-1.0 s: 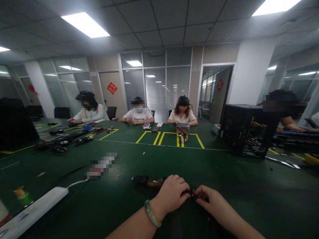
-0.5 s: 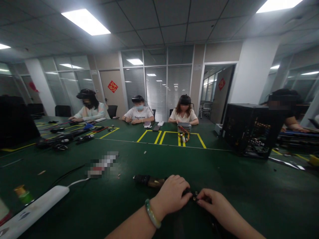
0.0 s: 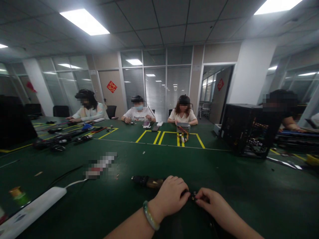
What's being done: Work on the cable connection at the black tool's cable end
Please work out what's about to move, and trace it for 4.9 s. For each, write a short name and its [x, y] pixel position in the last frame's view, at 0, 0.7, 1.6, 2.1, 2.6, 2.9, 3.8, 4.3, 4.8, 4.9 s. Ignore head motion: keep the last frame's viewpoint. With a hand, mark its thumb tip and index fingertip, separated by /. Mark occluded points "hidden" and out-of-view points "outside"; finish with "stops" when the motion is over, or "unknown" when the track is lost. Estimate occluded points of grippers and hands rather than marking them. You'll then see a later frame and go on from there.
black cylindrical tool: [159, 184] [160, 184] [159, 185] [157, 190] [161, 186] [163, 187] stops
black cable with metal connector: [211, 224] [211, 221] [213, 223] [215, 238] [213, 229] stops
left hand: [190, 195]/[188, 193] [190, 197]/[188, 193] [187, 195]/[185, 184] [185, 213]/[184, 193] [190, 199]/[189, 188] [192, 199]/[193, 194] [193, 202]/[192, 201] [194, 202]/[193, 200] [195, 204]/[194, 199] [196, 205]/[195, 199]
right hand: [197, 200]/[197, 202] [198, 196]/[198, 198] [199, 196]/[199, 198] [199, 213]/[199, 212] [198, 203]/[198, 205] [200, 205]/[200, 206] [198, 201]/[198, 204] stops

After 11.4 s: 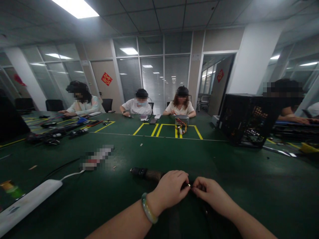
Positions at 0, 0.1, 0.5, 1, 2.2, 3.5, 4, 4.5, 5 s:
black cable with metal connector: [206, 212] [207, 212] [207, 213] [207, 212] [206, 209] [204, 209] [203, 207] stops

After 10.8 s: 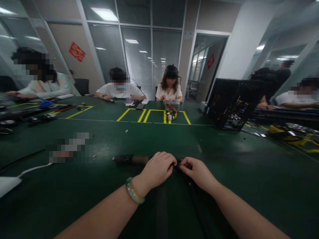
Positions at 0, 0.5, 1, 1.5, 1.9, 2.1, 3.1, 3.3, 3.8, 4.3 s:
black cylindrical tool: [148, 161] [146, 157] [148, 150] stops
black cable with metal connector: [192, 191] [189, 184] [186, 175] [184, 169] [185, 169] [186, 170] [185, 167] [185, 167] [184, 166] [185, 169]
left hand: [172, 167]/[176, 165] [171, 163]/[175, 161] [173, 155]/[173, 153] [173, 152]/[172, 150] stops
right hand: [181, 167]/[180, 168] [179, 163]/[179, 164] [177, 156]/[177, 157] [177, 151]/[176, 152] stops

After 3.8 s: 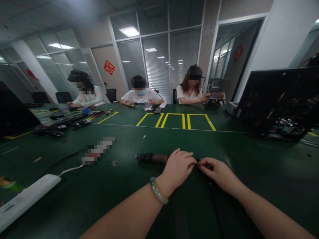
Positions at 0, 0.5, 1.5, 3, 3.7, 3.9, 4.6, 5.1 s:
black cable with metal connector: [212, 189] [214, 194] [213, 192] [214, 196] [213, 194] [213, 193] [212, 195] [211, 193]

